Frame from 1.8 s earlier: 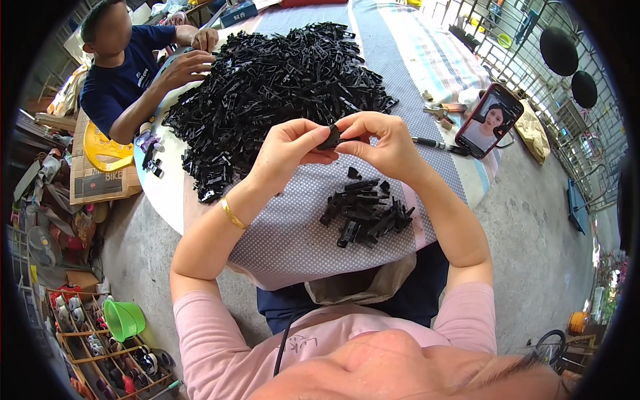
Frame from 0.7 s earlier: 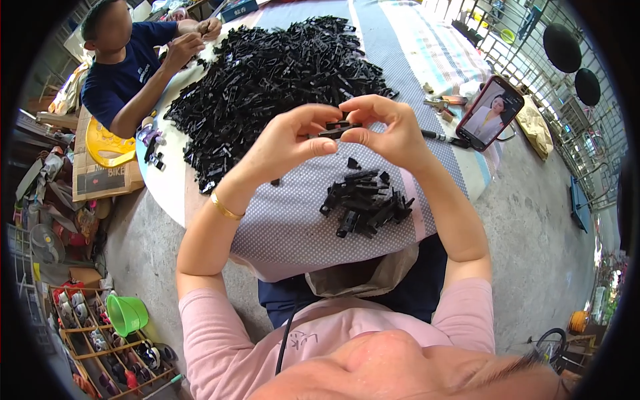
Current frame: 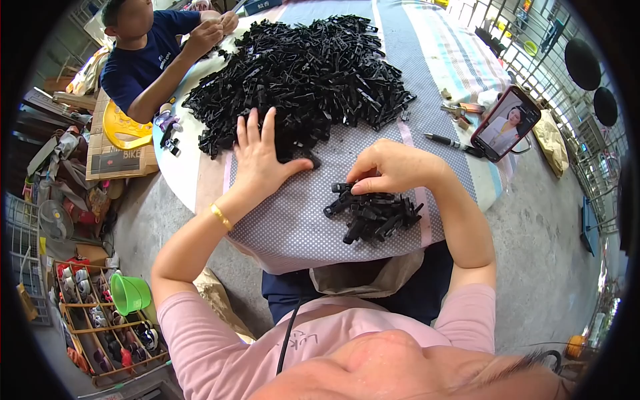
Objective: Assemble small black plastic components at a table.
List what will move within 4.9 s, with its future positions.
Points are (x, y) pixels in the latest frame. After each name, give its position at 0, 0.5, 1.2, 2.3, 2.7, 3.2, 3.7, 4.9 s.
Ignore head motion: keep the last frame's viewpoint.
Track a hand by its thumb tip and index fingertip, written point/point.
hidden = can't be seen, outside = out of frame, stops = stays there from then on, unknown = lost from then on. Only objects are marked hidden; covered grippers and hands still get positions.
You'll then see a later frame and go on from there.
left hand: (306, 165)/(270, 108) (334, 126)/(314, 77) (323, 126)/(327, 118) (329, 111)/(342, 117) (326, 110)/(340, 119) (328, 112)/(339, 120) (340, 127)/(345, 119) (331, 134)/(337, 127)
right hand: (356, 191)/(352, 181) (360, 135)/(362, 121) (357, 138)/(355, 115) (350, 125)/(352, 112) (350, 131)/(350, 119) (351, 133)/(352, 122) (350, 137)/(353, 106) (400, 136)/(398, 128)

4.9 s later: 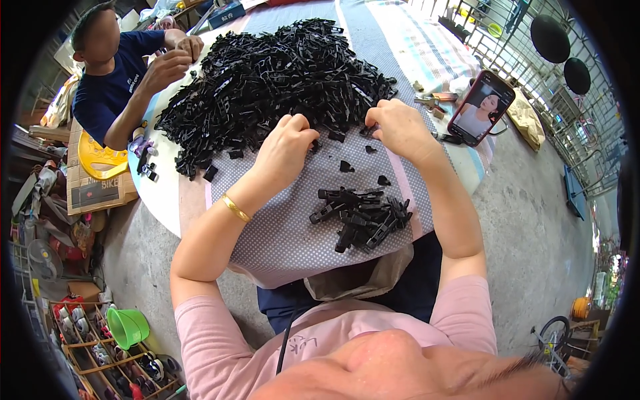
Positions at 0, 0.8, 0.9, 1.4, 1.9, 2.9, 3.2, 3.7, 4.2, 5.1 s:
black plastic clip: (368, 130) (325, 124) (318, 127) (321, 128) (332, 127) (345, 182) (345, 182) (345, 182) (345, 182) hidden
black plastic clip: hidden hidden hidden hidden hidden (356, 119) (344, 113) (336, 124) (326, 127) (326, 123)
left hand: (308, 140)/(314, 132) (316, 136)/(318, 113) (316, 137)/(317, 118) (315, 136)/(318, 116) (317, 135)/(321, 105) (315, 134)/(318, 126) (299, 115)/(308, 110) (311, 125)/(320, 119) (315, 127)/(320, 122) (314, 131)/(317, 117)
right hand: (378, 134)/(374, 126) (333, 133)/(324, 119) (330, 134)/(324, 124) (330, 141)/(327, 125) (332, 142)/(332, 115) (360, 127)/(359, 110) (357, 126)/(345, 98) (345, 123)/(331, 94) (334, 123)/(329, 99) (328, 137)/(326, 124)

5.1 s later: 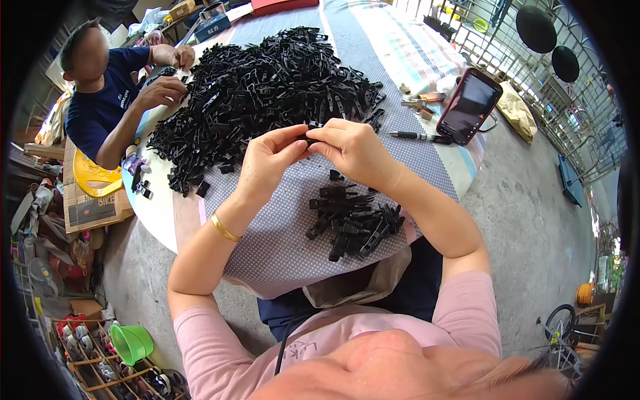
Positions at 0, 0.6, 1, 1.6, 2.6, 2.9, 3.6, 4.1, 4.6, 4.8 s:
black plastic clip: hidden hidden hidden hidden (315, 132) (301, 145) (304, 139) (317, 139) (330, 190) hidden
left hand: (301, 142)/(303, 127) (301, 143)/(299, 121) (299, 143)/(298, 118) (306, 147)/(308, 115) (281, 147)/(282, 143) (292, 138)/(296, 132) (302, 144)/(307, 133) (304, 146)/(309, 132) (334, 204)/(344, 179) (332, 195)/(337, 169)
right hand: (314, 147)/(312, 135) (317, 143)/(312, 131) (315, 143)/(312, 119) (320, 148)/(319, 128) (331, 134)/(326, 121) (318, 156)/(307, 144) (317, 151)/(308, 133) (318, 155)/(316, 128) (328, 130)/(326, 115) (330, 138)/(328, 125)

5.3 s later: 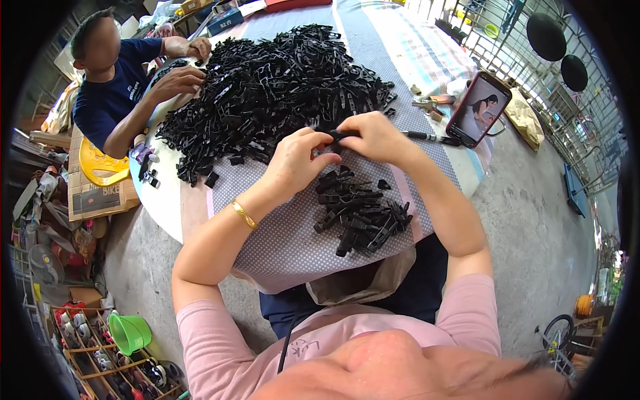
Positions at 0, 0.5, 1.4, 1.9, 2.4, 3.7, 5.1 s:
black plastic clip: (341, 136) (335, 126) (324, 129) (318, 129) (330, 131) hidden hidden
left hand: (331, 158)/(326, 142) (317, 140)/(316, 136) (306, 127)/(313, 123) (316, 139)/(315, 115) (317, 142)/(318, 106) (300, 122)/(308, 118) (319, 139)/(318, 103)
right hand: (343, 140)/(339, 132) (341, 129)/(345, 122) (332, 121)/(324, 121) (327, 136)/(325, 125) (329, 147)/(331, 122) (340, 117)/(332, 107) (330, 142)/(329, 119)

